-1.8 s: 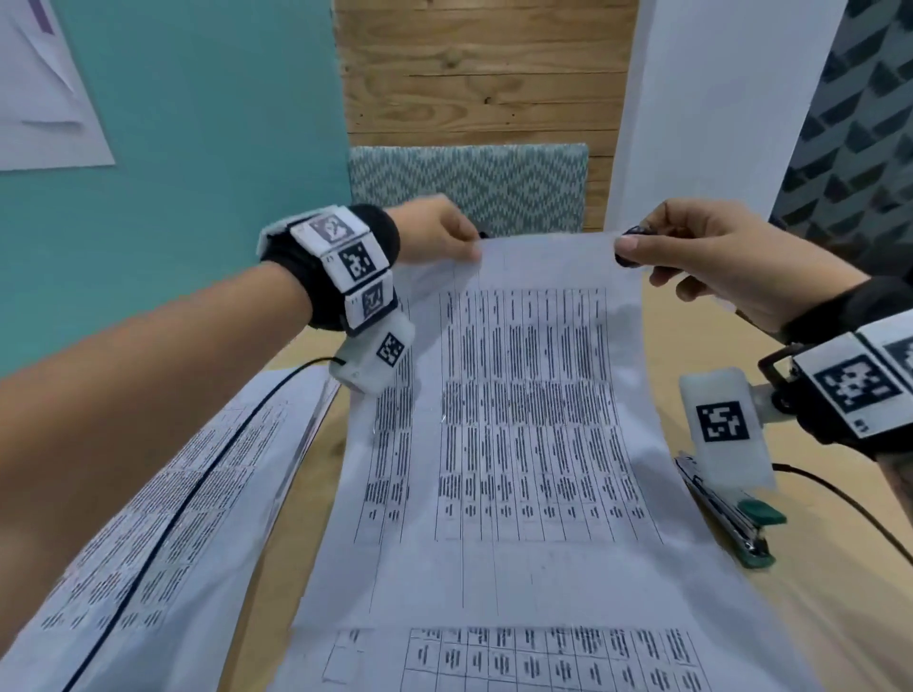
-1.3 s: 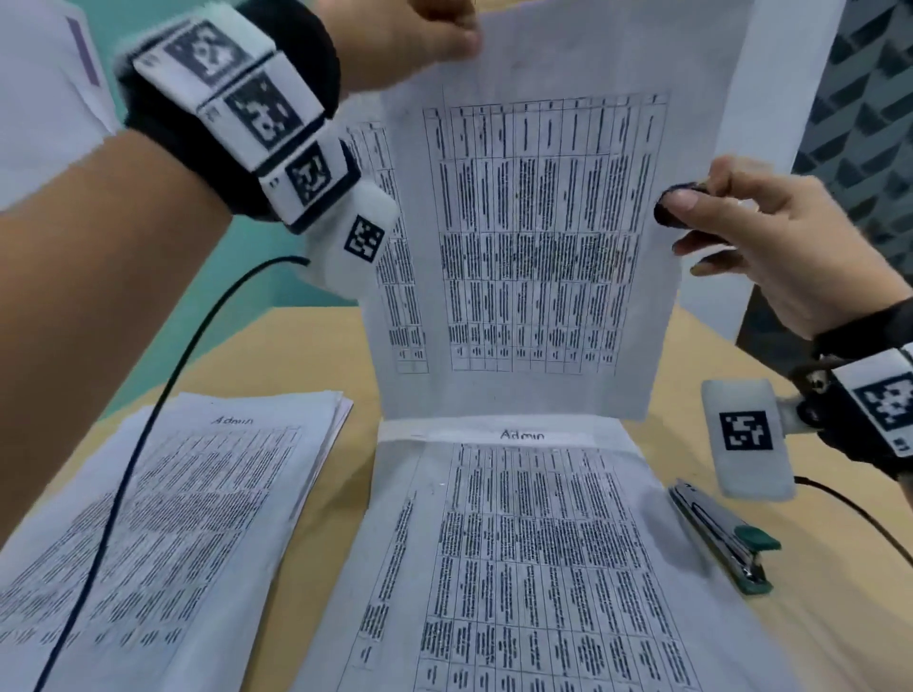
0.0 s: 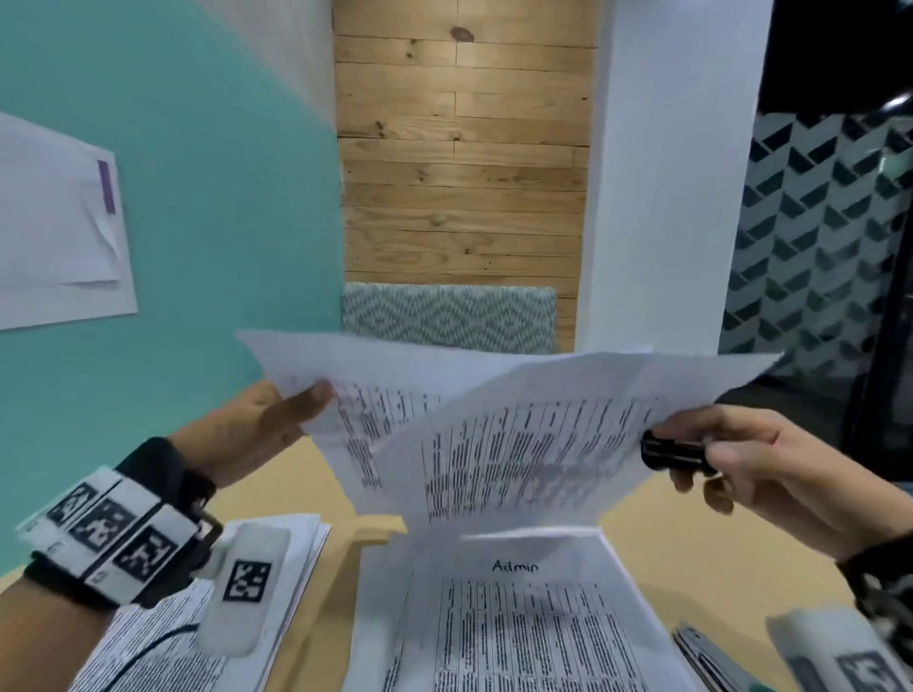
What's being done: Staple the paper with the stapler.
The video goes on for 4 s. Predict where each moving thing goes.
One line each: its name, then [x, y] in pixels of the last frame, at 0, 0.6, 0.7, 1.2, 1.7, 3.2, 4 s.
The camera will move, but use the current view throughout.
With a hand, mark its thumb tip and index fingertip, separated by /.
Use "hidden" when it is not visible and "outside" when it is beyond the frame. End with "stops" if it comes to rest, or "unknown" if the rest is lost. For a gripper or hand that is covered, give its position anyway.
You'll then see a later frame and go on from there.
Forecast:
black staple remover: [676, 452] [687, 501] [677, 517] [693, 356] [717, 632] [715, 622] [676, 536]
printed sheets with no heading: [499, 435] [510, 458] [505, 457] [511, 334] [484, 560] [492, 589] [515, 600]
left hand: [313, 413]/[365, 384] [401, 555]/[355, 431] [405, 504]/[391, 443] [392, 302]/[392, 268] [325, 545]/[371, 517] [369, 579]/[365, 596] [490, 537]/[498, 534]
right hand: [715, 493]/[667, 447] [776, 592]/[660, 456] [755, 615]/[640, 475] [733, 413]/[671, 315] outside/[635, 531] outside/[655, 555] [640, 610]/[611, 502]

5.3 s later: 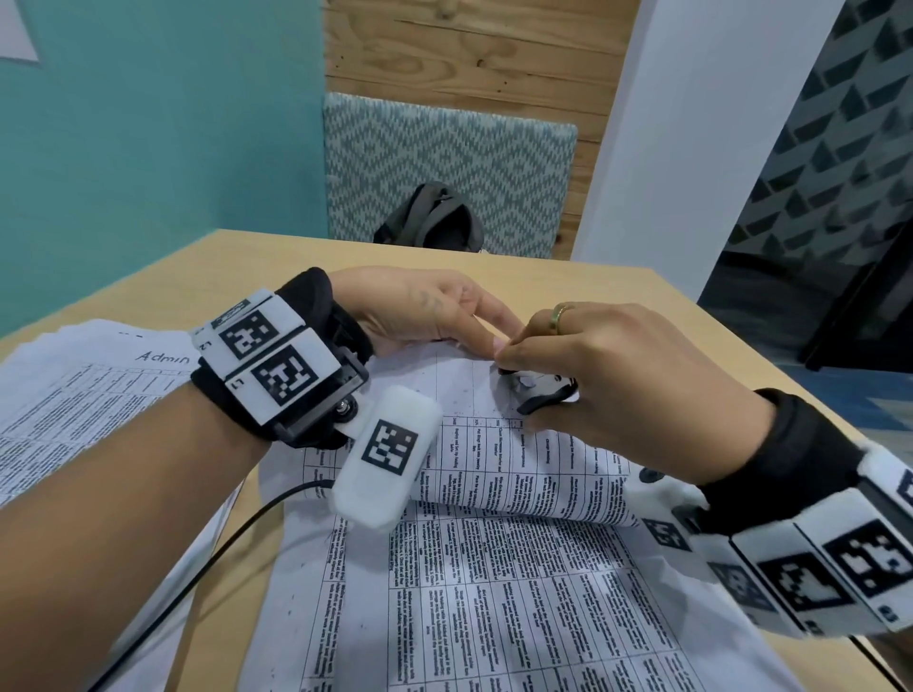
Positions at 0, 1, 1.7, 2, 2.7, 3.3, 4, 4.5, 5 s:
black staple remover: [539, 390] [554, 363] [613, 352] [576, 375] [568, 379] [568, 384] [586, 334] [584, 343] [594, 342]
printed sheets with no heading: [492, 449] [493, 435] [507, 422] [486, 427] [496, 440] [497, 444] [502, 427] [517, 427] [529, 428]
left hand: [508, 358]/[536, 355] [516, 378]/[530, 365] [501, 371]/[505, 366] [483, 380]/[511, 385] [526, 382]/[541, 393] [523, 388]/[539, 395] [537, 355]/[539, 358] [541, 357]/[529, 366] [540, 363]/[534, 378]
right hand: [529, 425]/[508, 380] [499, 397]/[537, 374] [536, 398]/[569, 393] [537, 446]/[534, 374] [541, 415]/[526, 374] [539, 413]/[534, 384] [518, 379]/[540, 339] [522, 377]/[547, 345] [531, 382]/[554, 359]

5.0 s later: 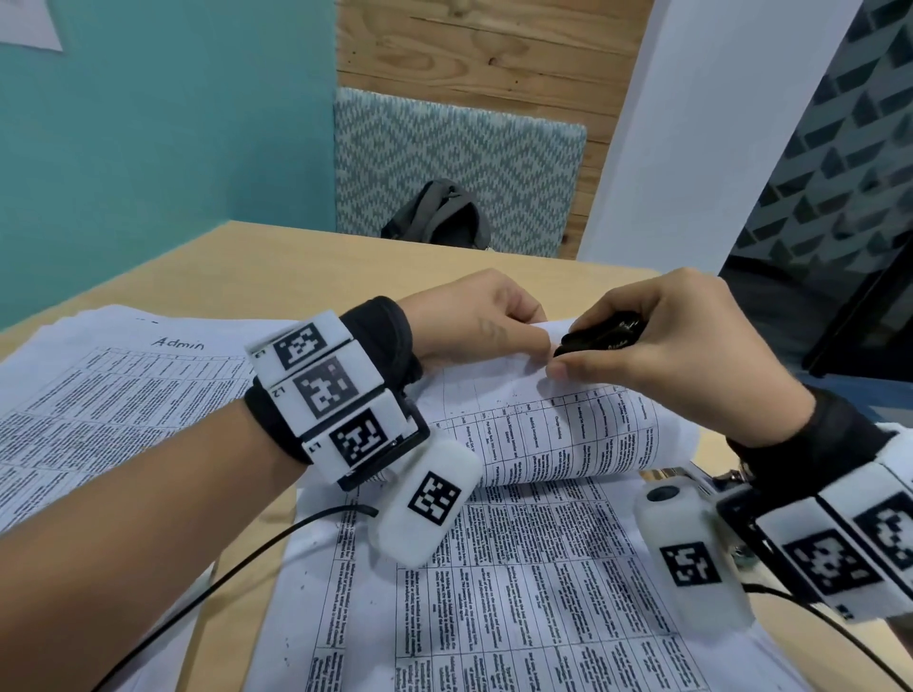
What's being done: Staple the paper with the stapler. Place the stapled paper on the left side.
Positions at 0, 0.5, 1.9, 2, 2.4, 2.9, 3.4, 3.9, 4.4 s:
black staple remover: [601, 335] [623, 339] [745, 239] [744, 226] [766, 262] [771, 251] [800, 217] outside [234, 295]
printed sheets with no heading: [535, 418] [519, 397] [636, 214] [653, 179] [674, 249] [631, 246] [677, 161] hidden [52, 444]
left hand: [547, 356]/[541, 370] [526, 335]/[509, 353] [402, 246]/[396, 188] [440, 262]/[417, 210] [387, 352]/[388, 316] [390, 349]/[387, 324] [451, 111]/[410, 130] unknown
right hand: [539, 373]/[561, 351] [557, 380]/[584, 368] [814, 282]/[696, 222] [799, 267]/[692, 207] [836, 304]/[709, 239] [850, 292]/[741, 230] [857, 279]/[756, 195] outside [189, 263]/[219, 289]

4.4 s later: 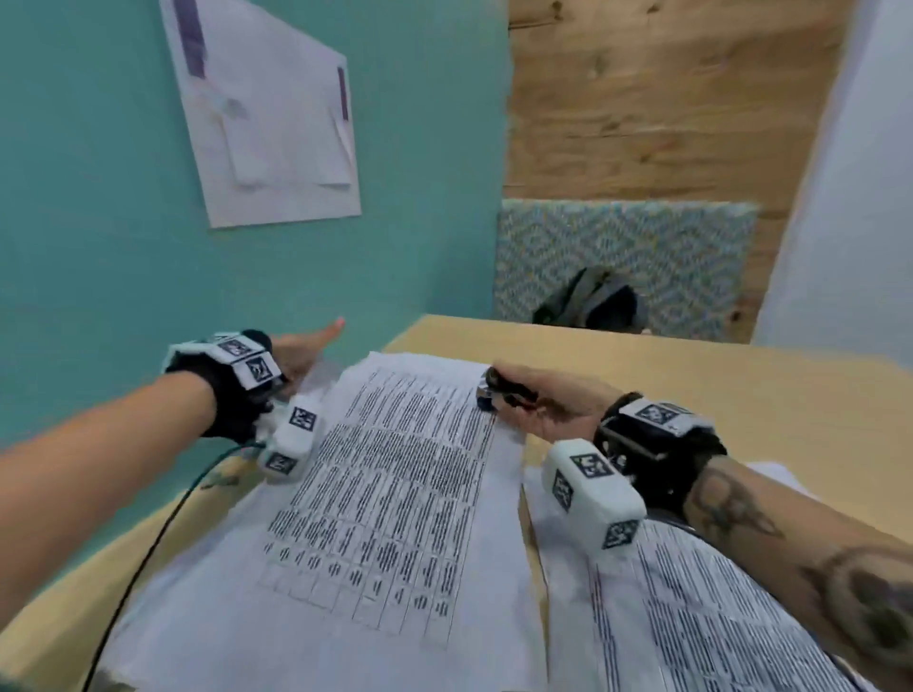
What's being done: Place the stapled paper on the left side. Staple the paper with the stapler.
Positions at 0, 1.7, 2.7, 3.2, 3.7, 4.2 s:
black staple remover: [504, 390] [872, 383] outside outside outside outside
printed sheets with no heading: [378, 492] [412, 513] stops
printed sheets headed Admin: [699, 606] [699, 606] [738, 617] [769, 447] [857, 333] [816, 301]
left hand: [346, 341]/[311, 397] [503, 480]/[523, 459] [675, 444]/[663, 427] [699, 281]/[711, 269] [833, 122]/[816, 123] [689, 272]/[677, 258]
right hand: [484, 367]/[486, 383] [855, 334]/[813, 368] outside/[867, 355] outside outside outside

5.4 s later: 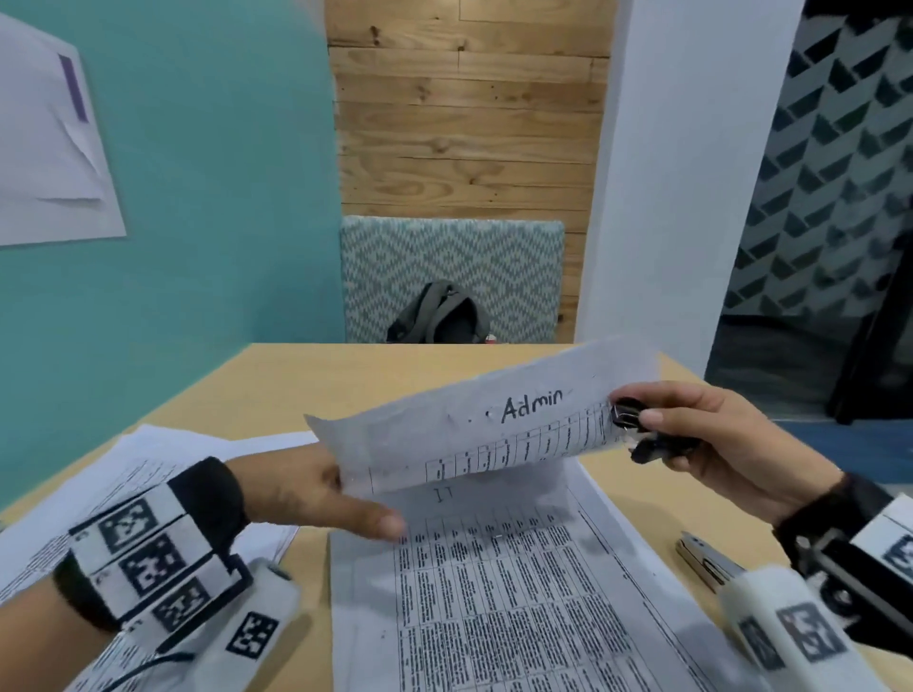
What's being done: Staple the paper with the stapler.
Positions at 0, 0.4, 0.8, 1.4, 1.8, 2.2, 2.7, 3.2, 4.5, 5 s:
black staple remover: [646, 431] [635, 450] [634, 464] [695, 415] [587, 407] [557, 452] [554, 471] [551, 478] [576, 439] [582, 473]
printed sheets headed Admin: [492, 428] [486, 459] [491, 473] [507, 479] [501, 492] [493, 500] [499, 511] [499, 512] [513, 501] [491, 492]
left hand: [394, 538]/[455, 468] [389, 476]/[425, 477] [511, 414]/[471, 336] [515, 444]/[522, 440] [510, 457]/[513, 439] [525, 450]/[529, 450] [515, 464]/[536, 455] [520, 465]/[539, 458] [531, 476]/[537, 456] [495, 466]/[526, 461]
right hand: [674, 443]/[610, 401] [609, 429]/[598, 439] [621, 444]/[605, 450] [692, 402]/[664, 396] [554, 456]/[560, 408] [545, 488]/[519, 436] [559, 508]/[529, 465] [555, 503]/[521, 458] [538, 487]/[544, 452] [564, 538]/[546, 474]

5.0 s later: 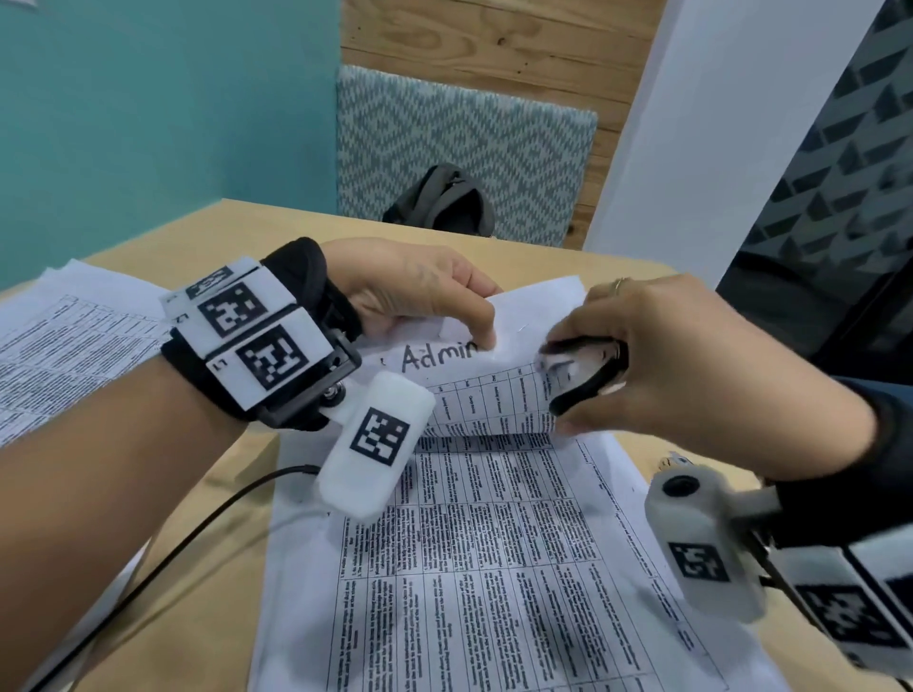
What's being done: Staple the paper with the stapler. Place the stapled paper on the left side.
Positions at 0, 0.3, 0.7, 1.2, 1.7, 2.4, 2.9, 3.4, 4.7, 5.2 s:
black staple remover: [585, 371] [586, 337] [575, 352] [574, 364] [594, 337] [657, 297] [653, 387] [634, 356] [720, 245] [667, 379]
printed sheets headed Admin: [471, 378] [477, 383] [481, 393] [478, 403] [487, 393] [492, 394] [479, 373] [487, 347] [327, 19] [31, 438]
left hand: [480, 353]/[517, 353] [515, 352]/[519, 368] [526, 352]/[535, 358] [522, 356]/[532, 361] [535, 356]/[542, 354] [527, 338]/[510, 343] [504, 328]/[507, 328] [526, 318]/[554, 285] outside [21, 306]/[2, 312]
right hand: [549, 440]/[540, 368] [568, 387]/[538, 328] [561, 392]/[534, 347] [556, 404]/[549, 363] [532, 400]/[541, 347] [593, 369]/[593, 318] [649, 504]/[590, 403] [689, 433]/[575, 353] [800, 287]/[655, 234] [700, 419]/[587, 383]

